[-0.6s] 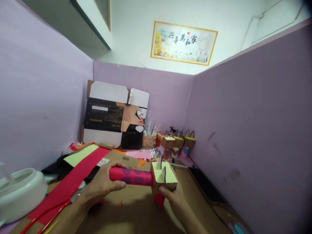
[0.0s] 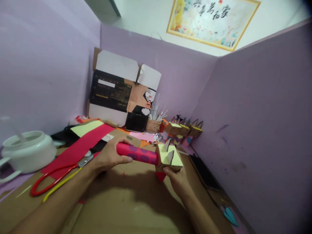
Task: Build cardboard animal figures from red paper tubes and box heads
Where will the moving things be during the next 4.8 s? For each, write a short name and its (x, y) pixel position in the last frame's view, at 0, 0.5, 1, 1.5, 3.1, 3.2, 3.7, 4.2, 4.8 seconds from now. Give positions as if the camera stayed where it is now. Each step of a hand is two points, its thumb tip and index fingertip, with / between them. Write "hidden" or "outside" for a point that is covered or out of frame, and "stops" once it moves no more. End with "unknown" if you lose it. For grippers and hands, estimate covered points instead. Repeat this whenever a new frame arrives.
left hand: (133, 159)/(131, 147) (132, 160)/(130, 147) (132, 163)/(135, 146) (131, 164)/(135, 140) (114, 127)/(119, 132) (118, 129)/(124, 139) (128, 138)/(133, 148) (130, 139)/(133, 152) (116, 128)/(126, 133)

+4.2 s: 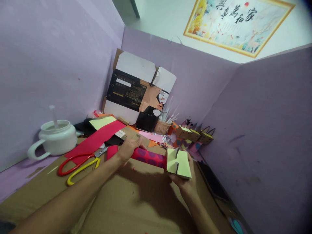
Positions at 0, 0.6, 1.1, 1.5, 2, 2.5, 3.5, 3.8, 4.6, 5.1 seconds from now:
red tube animal figure with box head: (166, 162) (171, 157) (162, 156) (162, 156) (163, 156) (165, 156) (169, 153) (165, 155) stops
short red paper tube: (112, 153) (112, 153) (112, 153) (112, 153) (112, 153) (112, 153) (135, 155) (139, 155) stops
left hand: (145, 136)/(147, 149) (135, 125)/(142, 131) (133, 126)/(137, 135) (137, 131)/(140, 136) (141, 137)/(141, 140) (139, 133)/(140, 134) unknown
right hand: (171, 173)/(182, 150) (182, 162)/(178, 151) (172, 167)/(180, 149) (173, 169)/(180, 149) (175, 167)/(182, 150) (175, 167)/(182, 150) (180, 165)/(187, 150) (175, 168)/(183, 150) (177, 170)/(182, 148) (179, 171)/(184, 146)

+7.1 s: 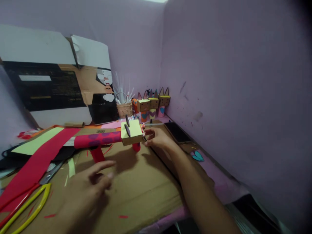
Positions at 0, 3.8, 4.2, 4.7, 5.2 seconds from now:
red tube animal figure with box head: (120, 136) (124, 166) (128, 147) (135, 122) (120, 129)
short red paper tube: (97, 155) (97, 155) (97, 155) (99, 152) (90, 157)
right hand: (145, 144)/(142, 133) (140, 185)/(137, 171) (131, 181)/(149, 141) (138, 129)/(151, 114) (123, 127)/(128, 124)

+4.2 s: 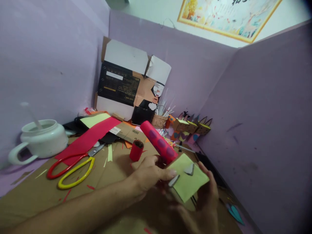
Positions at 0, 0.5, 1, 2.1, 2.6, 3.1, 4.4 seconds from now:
red tube animal figure with box head: (175, 162) (183, 141) (163, 139) (136, 139) stops
short red paper tube: (136, 151) (137, 150) (133, 151) (144, 169) (145, 170) (143, 170) (144, 173)
left hand: (181, 174)/(176, 169) (144, 155)/(132, 137) (137, 153)/(136, 146) (144, 180)/(146, 159) (148, 179)/(147, 176) (145, 179)/(144, 182) (148, 184)/(151, 173)
right hand: (175, 198)/(204, 169) (192, 151)/(203, 140) (173, 141)/(172, 138) (149, 180)/(151, 166) (146, 174)/(145, 178) (147, 173)/(144, 177) (140, 182)/(142, 163)

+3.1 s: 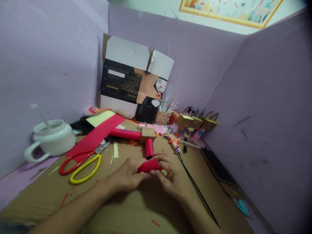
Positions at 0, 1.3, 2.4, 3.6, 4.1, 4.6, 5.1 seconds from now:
short red paper tube: (149, 166) (150, 169) (143, 162) (141, 156) stops
floral patterned hot glue gun: (174, 142) (174, 142) (180, 131) (175, 167) (167, 170) (164, 172) (164, 172)
left hand: (150, 175)/(150, 177) (154, 179)/(156, 169) (151, 169)/(149, 164) (143, 161)/(144, 157) (140, 157)/(144, 152) stops
right hand: (152, 168)/(150, 173) (146, 178)/(147, 160) (174, 139)/(176, 137) (172, 181)/(164, 176) (163, 180)/(157, 177) (161, 182)/(156, 178) (161, 183)/(157, 178)

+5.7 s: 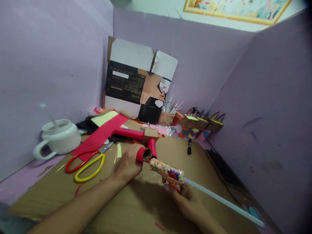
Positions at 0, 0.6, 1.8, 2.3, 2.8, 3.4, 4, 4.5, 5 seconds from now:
floral patterned hot glue gun: (169, 174) (169, 172) (171, 170) (172, 169) (174, 168) (174, 169) (169, 171) (170, 172) hidden
right hand: (165, 184)/(162, 179) (165, 182)/(163, 180) (166, 180)/(166, 177) (167, 179)/(166, 175) (168, 177)/(166, 175) (171, 179)/(163, 173) (167, 182)/(161, 180) (167, 183)/(163, 180) unknown

